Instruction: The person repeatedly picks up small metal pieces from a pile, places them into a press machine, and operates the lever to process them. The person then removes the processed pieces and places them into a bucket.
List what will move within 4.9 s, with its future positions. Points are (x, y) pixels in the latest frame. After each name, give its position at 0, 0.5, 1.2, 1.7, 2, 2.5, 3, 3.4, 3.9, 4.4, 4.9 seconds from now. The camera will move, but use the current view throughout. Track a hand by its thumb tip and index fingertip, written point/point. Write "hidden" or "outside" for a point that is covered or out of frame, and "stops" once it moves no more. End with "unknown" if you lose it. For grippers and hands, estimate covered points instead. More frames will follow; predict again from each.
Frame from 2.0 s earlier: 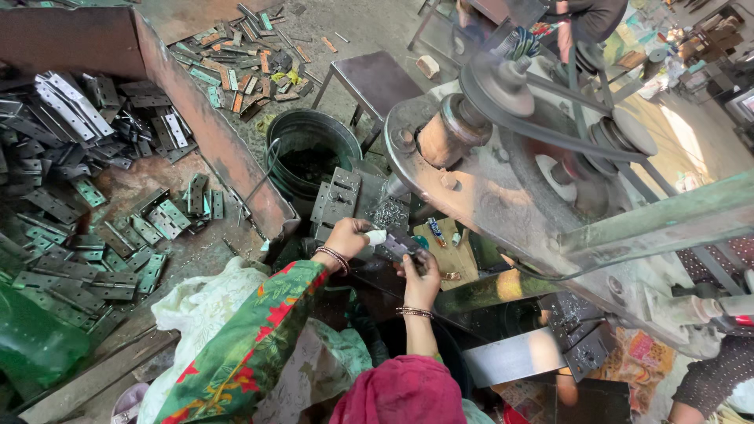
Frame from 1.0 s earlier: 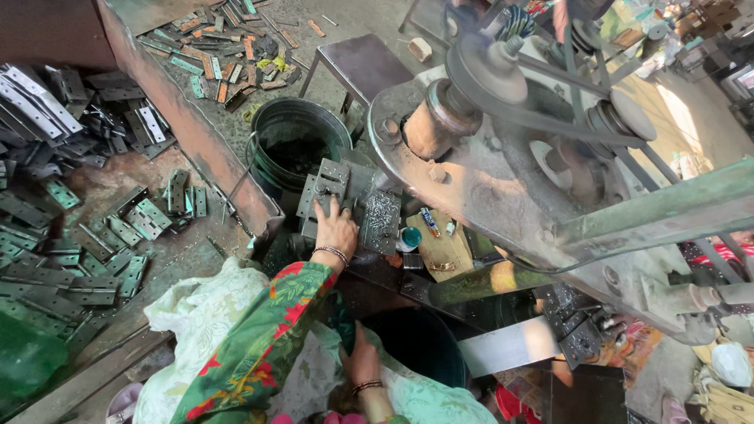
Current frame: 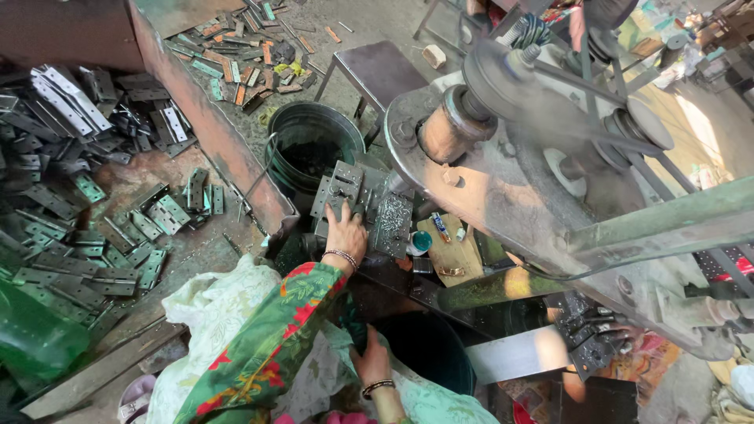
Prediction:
green-wrapped machine lever handle: (352, 322) (353, 326) (368, 312) (366, 311) (365, 312) (365, 319) (360, 316) (357, 318) (349, 326) (346, 326) (354, 321)
steel hinge: (152, 269) (152, 269) (166, 253) (173, 244) (177, 240) (291, 177) (363, 219) (358, 216) (356, 212) (357, 209) (353, 206)
left hand: (360, 234)/(355, 228) (368, 224)/(361, 217) (190, 250)/(187, 242) (182, 257)/(181, 252) (189, 256)/(190, 248) (305, 204)/(298, 179) (360, 244)/(356, 236) (356, 234)/(353, 229) (358, 234)/(353, 228) (360, 232)/(355, 227) (356, 228)/(352, 222)
right hand: (349, 347)/(368, 322) (344, 347)/(360, 326) (367, 331)/(380, 308) (369, 331)/(379, 309) (366, 331)/(376, 309) (361, 336)/(375, 312) (356, 338)/(374, 312) (356, 343)/(375, 313) (349, 349)/(364, 322) (344, 347)/(362, 321) (353, 347)/(369, 320)

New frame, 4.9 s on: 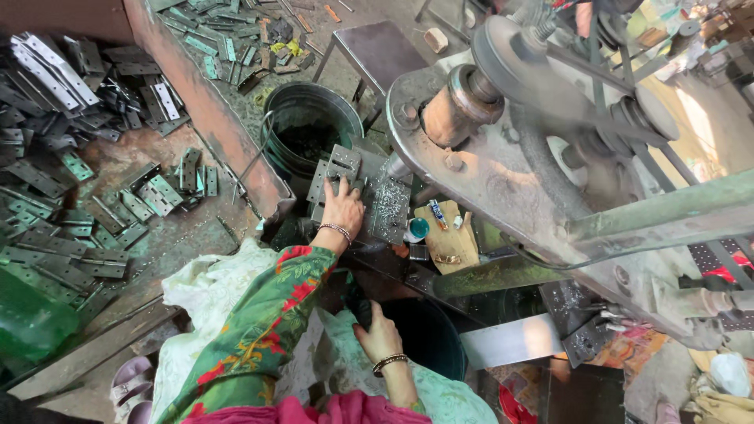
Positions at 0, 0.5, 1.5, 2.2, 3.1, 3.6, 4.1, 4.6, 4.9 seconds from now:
steel hinge: (358, 188) (357, 188) (362, 186) (361, 184) (361, 203) (365, 217) (368, 218) (363, 224) (393, 228)
left hand: (360, 210)/(356, 205) (361, 211)/(355, 204) (363, 204)/(359, 197) (363, 203)/(356, 196) (356, 224)/(352, 218) (358, 246)/(359, 231) (358, 239)/(359, 227) (365, 229)/(358, 221) (372, 219)/(369, 210)
right hand: (357, 329)/(373, 303) (345, 327)/(364, 303) (359, 324)/(377, 300) (357, 325)/(375, 302) (356, 324)/(374, 301) (361, 320)/(380, 296) (363, 320)/(381, 295) (386, 273)/(400, 255) (397, 231)/(406, 223)

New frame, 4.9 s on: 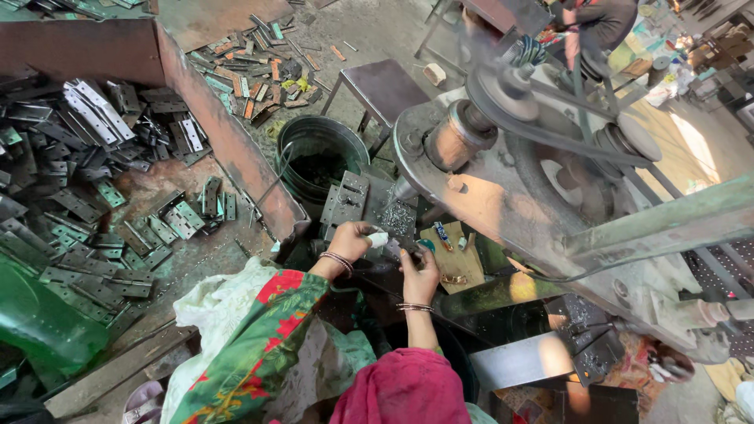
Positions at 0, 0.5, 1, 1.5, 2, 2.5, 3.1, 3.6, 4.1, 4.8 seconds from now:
green-wrapped machine lever handle: (366, 320) (366, 320) (365, 319) (361, 324) (358, 332) (363, 324) (366, 323) (357, 328) stops
steel hinge: (397, 249) (365, 237) (368, 220) (367, 219) (370, 223) (369, 223) (372, 222) (370, 223) (366, 215) (367, 210)
left hand: (376, 240)/(374, 231) (369, 261)/(360, 253) (368, 235)/(364, 233) (366, 238)/(364, 233) (370, 240)/(365, 235) (371, 243)/(365, 236) (374, 242)/(369, 236) (369, 240)/(366, 234) (369, 232)/(364, 230) (371, 227)/(365, 225)
right hand: (401, 251)/(409, 244) (371, 307)/(381, 280) (364, 345)/(381, 315) (358, 347)/(375, 320) (351, 349)/(369, 324) (360, 347)/(377, 321) (364, 344)/(380, 320) (351, 344)/(369, 321) (351, 351)/(367, 328) (348, 352)/(366, 327)

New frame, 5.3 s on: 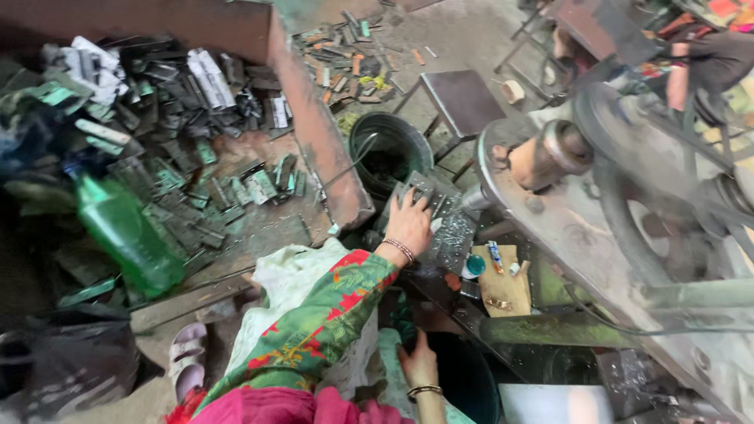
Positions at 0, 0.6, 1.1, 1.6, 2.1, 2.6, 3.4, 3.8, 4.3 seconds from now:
green-wrapped machine lever handle: (404, 323) (418, 316) (421, 323) (414, 322) (416, 324) (413, 316) (401, 328) (400, 325) (394, 328)
steel hinge: hidden hidden (236, 178) (238, 189) (431, 209) (445, 234) (443, 222) (439, 218) (437, 211)
left hand: (425, 226)/(424, 215) (252, 207)/(244, 194) (250, 200)/(246, 185) (256, 203)/(242, 193) (417, 225)/(418, 202) (422, 244)/(420, 240) (422, 241)/(423, 237) (421, 235)/(419, 232) (419, 232)/(417, 228)
right hand: (398, 345)/(416, 325) (417, 335)/(431, 316) (418, 343)/(435, 322) (411, 343)/(425, 323) (408, 338)/(426, 319) (405, 338)/(425, 319) (392, 347)/(414, 328) (390, 345)/(413, 326) (381, 345)/(400, 329)

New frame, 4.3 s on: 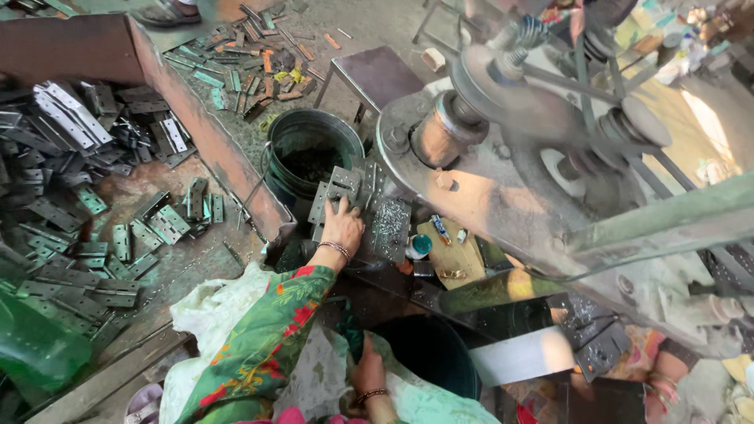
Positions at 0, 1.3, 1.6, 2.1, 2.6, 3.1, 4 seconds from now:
green-wrapped machine lever handle: (351, 333) (370, 324) (372, 325) (363, 321) (363, 321) (361, 324) (354, 339)
steel hinge: (357, 208) (363, 241) (365, 243) (398, 258) (365, 237) (367, 223) (365, 226)
left hand: (353, 230)/(351, 226) (360, 264)/(355, 258) (358, 268)/(359, 255) (375, 249)/(378, 242) (357, 248)/(356, 241) (367, 241)/(364, 237) (364, 242)/(360, 238)
right hand: (343, 353)/(359, 331) (366, 343)/(384, 318) (367, 343)/(385, 318) (402, 274)/(407, 264) (367, 273)/(369, 252) (359, 352)/(377, 321) (349, 354)/(367, 327)

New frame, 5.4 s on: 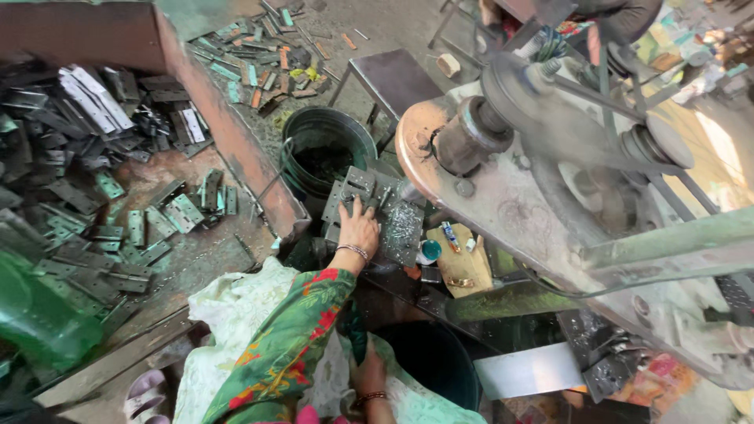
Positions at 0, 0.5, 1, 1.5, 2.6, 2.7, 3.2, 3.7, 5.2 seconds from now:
green-wrapped machine lever handle: (355, 333) (378, 318) (382, 310) (383, 315) (371, 317) (372, 315) (370, 315) (358, 325) (356, 328)
steel hinge: (372, 206) (317, 177) hidden hidden hidden hidden hidden hidden hidden
steel hinge: (155, 252) (167, 244) (176, 238) (184, 233) (359, 200) (364, 208) (373, 218) (373, 213) (369, 210)
left hand: (376, 223)/(371, 220) (328, 193)/(323, 177) (178, 245)/(178, 239) (202, 241)/(194, 227) (361, 216)/(362, 194) (366, 215)/(371, 199) (373, 234)/(366, 229) stops
right hand: (351, 348)/(367, 325) (372, 332)/(386, 309) (381, 330)/(394, 308) (378, 329)/(391, 306) (368, 338)/(386, 311) (369, 339)/(387, 311) (368, 340)/(387, 311) (354, 345)/(372, 319) (351, 345)/(369, 324)

